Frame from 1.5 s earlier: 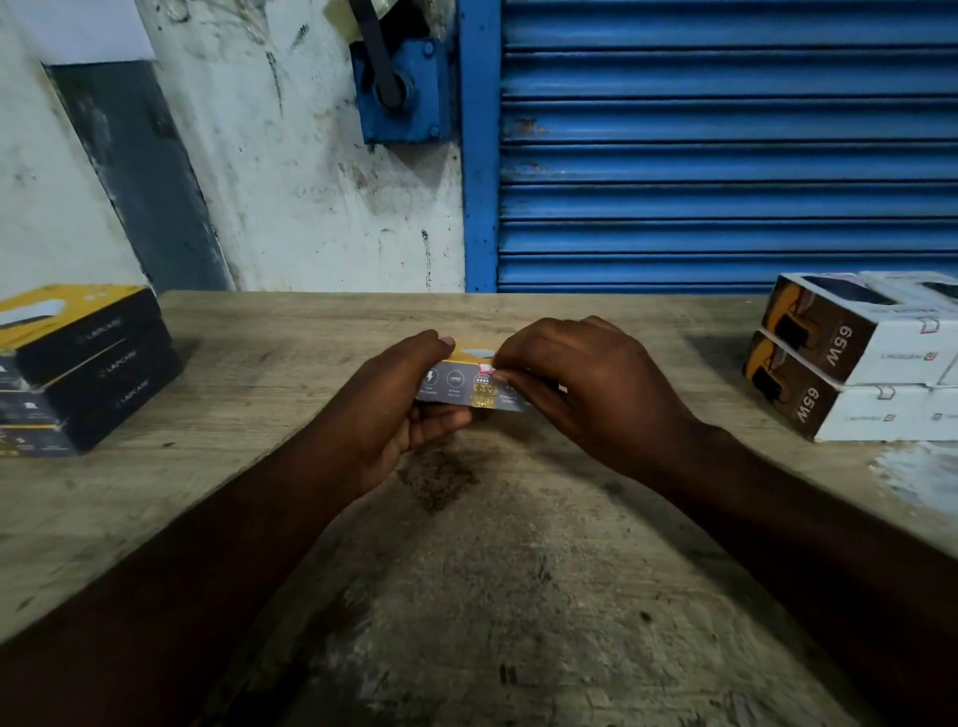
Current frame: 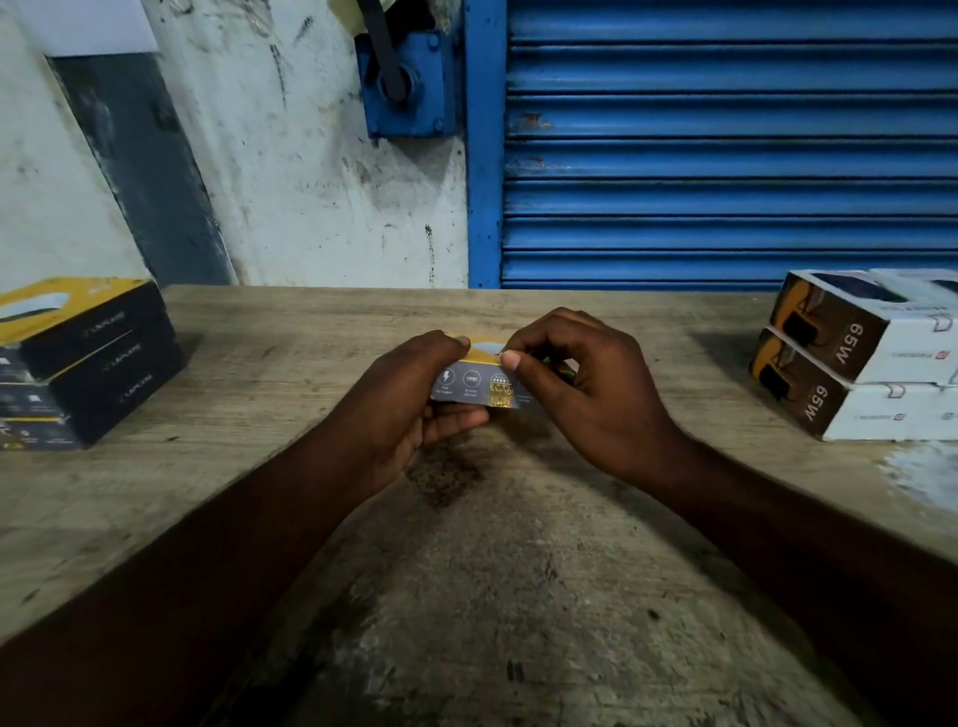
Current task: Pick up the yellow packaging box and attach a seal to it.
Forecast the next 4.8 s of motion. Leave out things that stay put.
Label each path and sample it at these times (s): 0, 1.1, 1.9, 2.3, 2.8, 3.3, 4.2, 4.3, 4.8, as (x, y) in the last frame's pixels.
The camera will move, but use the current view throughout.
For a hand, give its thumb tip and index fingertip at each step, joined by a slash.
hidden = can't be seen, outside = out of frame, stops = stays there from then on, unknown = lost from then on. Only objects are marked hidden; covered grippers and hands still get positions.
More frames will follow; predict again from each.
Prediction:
small red-bordered white seal sticker: (500, 360) (505, 355) (506, 363) (507, 371) (505, 381) (507, 378) (508, 384) (508, 384) (506, 376)
right hand: (512, 352)/(508, 355) (510, 355)/(506, 344) (512, 360)/(510, 355) (511, 368)/(507, 373) (504, 370)/(503, 376) (515, 361)/(503, 369) (517, 364)/(501, 375) (517, 363)/(501, 376) (519, 362)/(501, 365)

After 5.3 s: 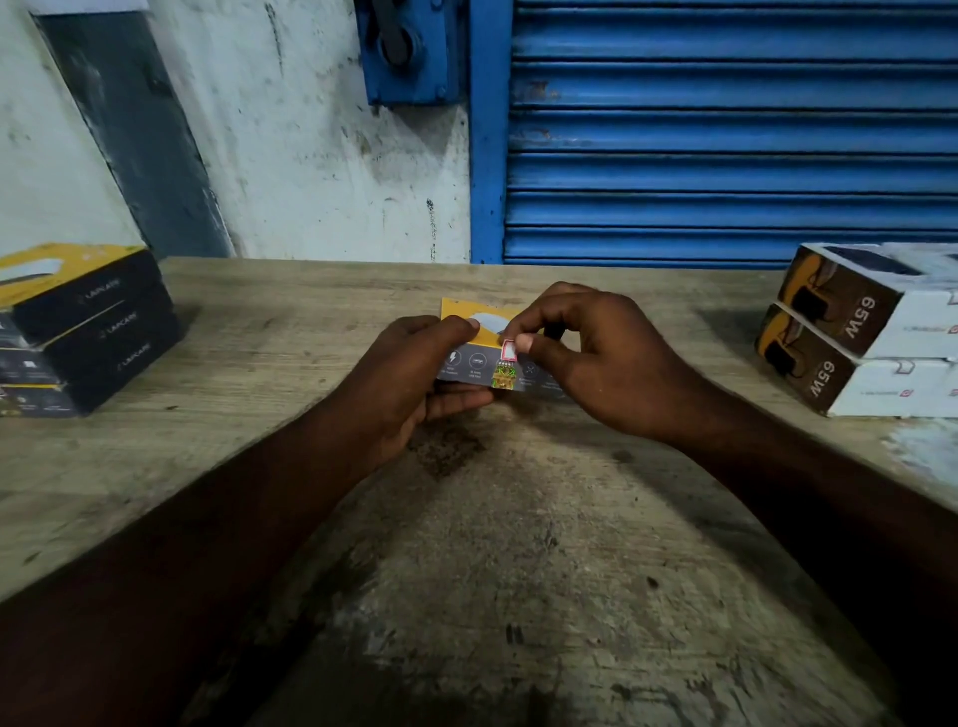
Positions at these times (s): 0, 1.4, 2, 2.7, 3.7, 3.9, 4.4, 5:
yellow and grey charger box: (495, 346) (501, 347) (503, 338) (497, 332) (508, 323) (497, 322) (513, 316) (497, 315)
small red-bordered white seal sticker: (509, 351) (514, 353) (506, 341) (497, 323) (507, 320) (496, 316) (511, 313) (495, 313)
left hand: (478, 321)/(480, 332) (480, 330)/(485, 341) (472, 321)/(478, 330) (503, 322)/(476, 336) (508, 313)/(442, 286) (512, 301)/(427, 282) (494, 325)/(437, 276) (496, 308)/(415, 270)
right hand: (518, 340)/(505, 343) (507, 374)/(510, 348) (505, 365)/(524, 292) (507, 352)/(504, 316) (517, 338)/(532, 295) (516, 333)/(523, 293) (514, 319)/(536, 286) (515, 319)/(529, 288)

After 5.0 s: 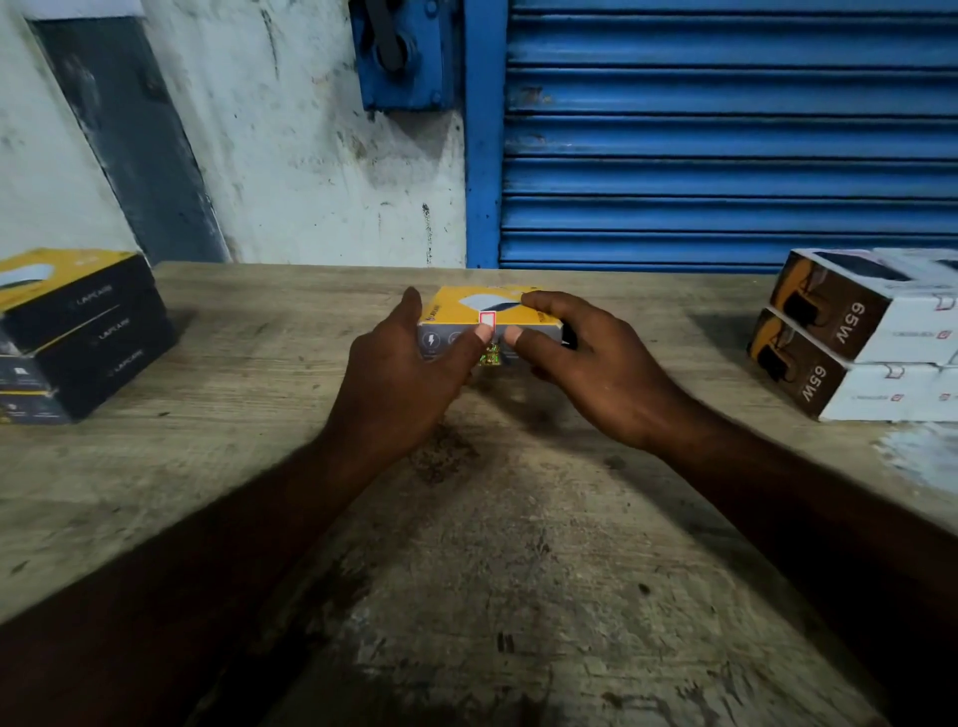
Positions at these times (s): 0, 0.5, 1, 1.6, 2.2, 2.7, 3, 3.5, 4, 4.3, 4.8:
yellow and grey charger box: (489, 321) (501, 320) (503, 320) (492, 305) (486, 289) (476, 271) (467, 269) (482, 271) (493, 272) (499, 274) (502, 277)
small red-bordered white seal sticker: (488, 319) (500, 320) (503, 321) (490, 326) (486, 325) (475, 334) (468, 339) (482, 345) (496, 351) (505, 354) (505, 355)
left hand: (488, 314)/(408, 276) (483, 321)/(425, 274) (483, 308)/(430, 279) (477, 310)/(468, 313) (484, 315)/(461, 275) (481, 335)/(423, 263) (453, 304)/(408, 269) (439, 300)/(415, 259) (448, 302)/(427, 262) (453, 304)/(435, 264) (457, 306)/(438, 267)
right hand: (507, 325)/(522, 294) (512, 322)/(532, 286) (514, 323)/(534, 284) (509, 352)/(523, 278) (508, 350)/(521, 272) (503, 355)/(514, 259) (496, 359)/(510, 263) (483, 340)/(503, 295) (482, 332)/(515, 291) (497, 311)/(538, 286) (514, 313)/(545, 290)

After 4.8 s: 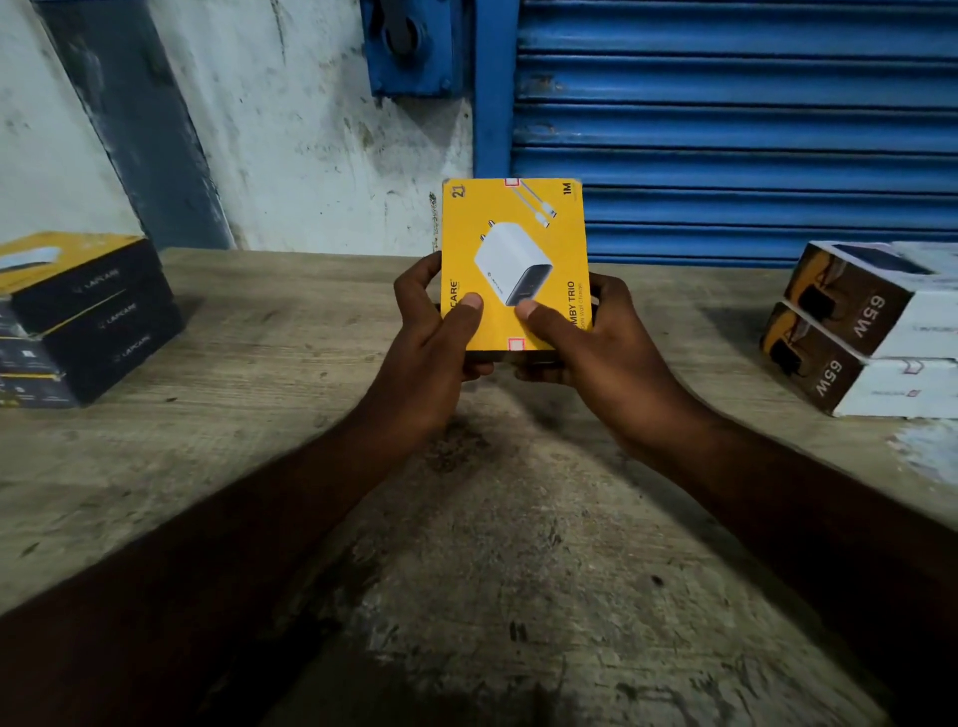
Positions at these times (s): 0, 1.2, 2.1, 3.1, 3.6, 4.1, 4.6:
yellow and grey charger box: (515, 265) (517, 271) (513, 276) (511, 274) (519, 301) (518, 304) (513, 309)
small red-bordered white seal sticker: (516, 345) (521, 347) (511, 349) (516, 337) (519, 331) (517, 321) (527, 325)
left hand: (469, 294)/(450, 254) (489, 307)/(457, 254) (487, 306)/(451, 261) (473, 313)/(449, 259) (490, 295)/(508, 285) (487, 297)/(501, 291) (514, 312)/(493, 292)
right hand: (527, 302)/(558, 279) (520, 314)/(547, 287) (506, 336)/(544, 295) (500, 338)/(534, 302) (528, 286)/(550, 285) (511, 323)/(527, 285) (525, 327)/(522, 291)

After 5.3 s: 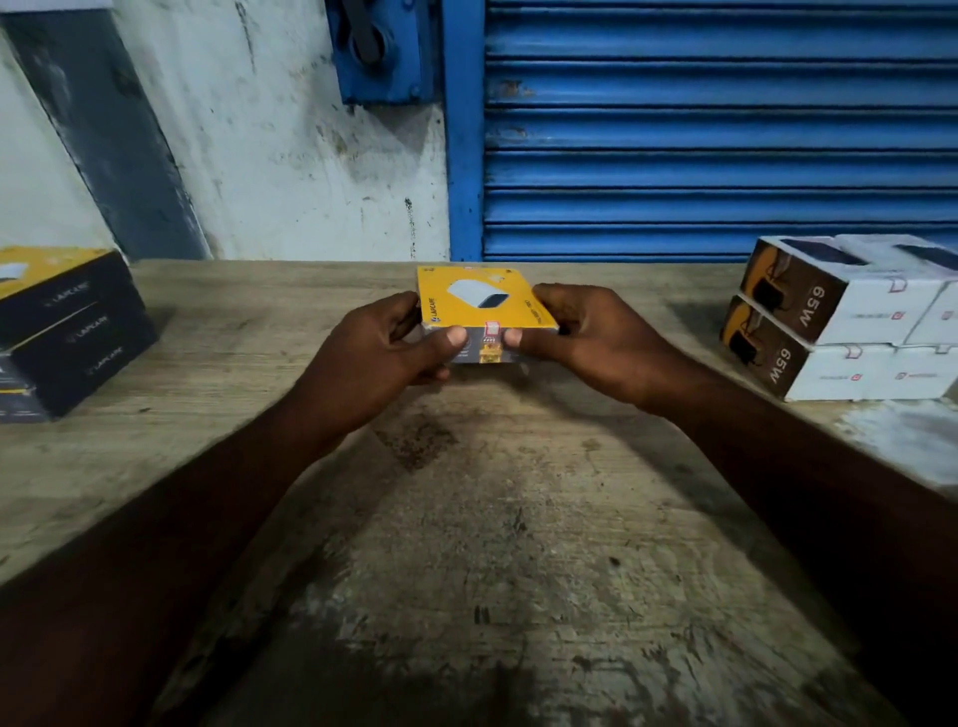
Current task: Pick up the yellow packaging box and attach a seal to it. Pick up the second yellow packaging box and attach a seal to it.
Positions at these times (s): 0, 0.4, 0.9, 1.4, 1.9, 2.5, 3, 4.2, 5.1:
yellow and grey charger box: (484, 309) (528, 324) (649, 356) (705, 363) (713, 357) (668, 333) (712, 357) stops
yellow and grey charger box: (48, 288) (48, 288) (48, 288) (48, 288) (48, 288) (48, 288) (48, 288) outside (389, 311)
small red-bordered white seal sticker: (493, 328) (540, 354) (673, 384) (742, 393) (749, 388) stops
left hand: (458, 333)/(461, 307) (527, 380)/(506, 328) (632, 412)/(605, 337) (692, 406)/(668, 356) (700, 395)/(677, 350) (635, 389)/(620, 336) (236, 388)/(223, 352) outside (395, 351)/(360, 287)
right hand: (500, 333)/(498, 320) (572, 372)/(568, 319) (709, 407)/(701, 343) (797, 403)/(780, 389) (817, 390)/(777, 379) (701, 388)/(660, 342) (318, 398)/(316, 355) (5, 355)/(33, 280) (438, 341)/(451, 291)

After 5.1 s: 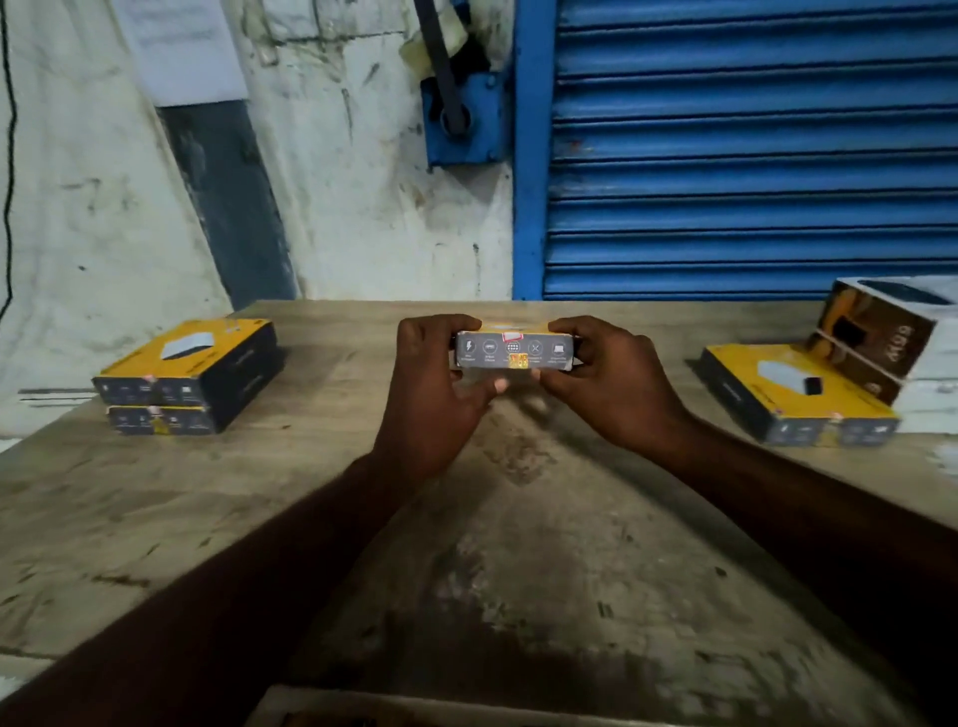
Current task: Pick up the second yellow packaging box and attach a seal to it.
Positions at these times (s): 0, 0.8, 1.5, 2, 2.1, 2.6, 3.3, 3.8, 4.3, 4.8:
yellow and grey charger box: (513, 346) (517, 366) (537, 332) (540, 318) (539, 316) (544, 375) (540, 369) stops
left hand: (502, 381)/(475, 326) (507, 399)/(496, 344) (519, 335)/(525, 306) (508, 344)/(502, 293) (506, 334)/(497, 282) (495, 326)/(503, 285) (507, 338)/(514, 293) (514, 343)/(521, 297) stops
right hand: (538, 373)/(548, 329) (547, 409)/(557, 361) (534, 393)/(553, 356) (556, 354)/(564, 329) (560, 344)/(573, 322) (565, 337)/(582, 287) (564, 339)/(574, 305) (556, 345)/(561, 309) (556, 349)/(563, 315) (553, 350)/(563, 319)

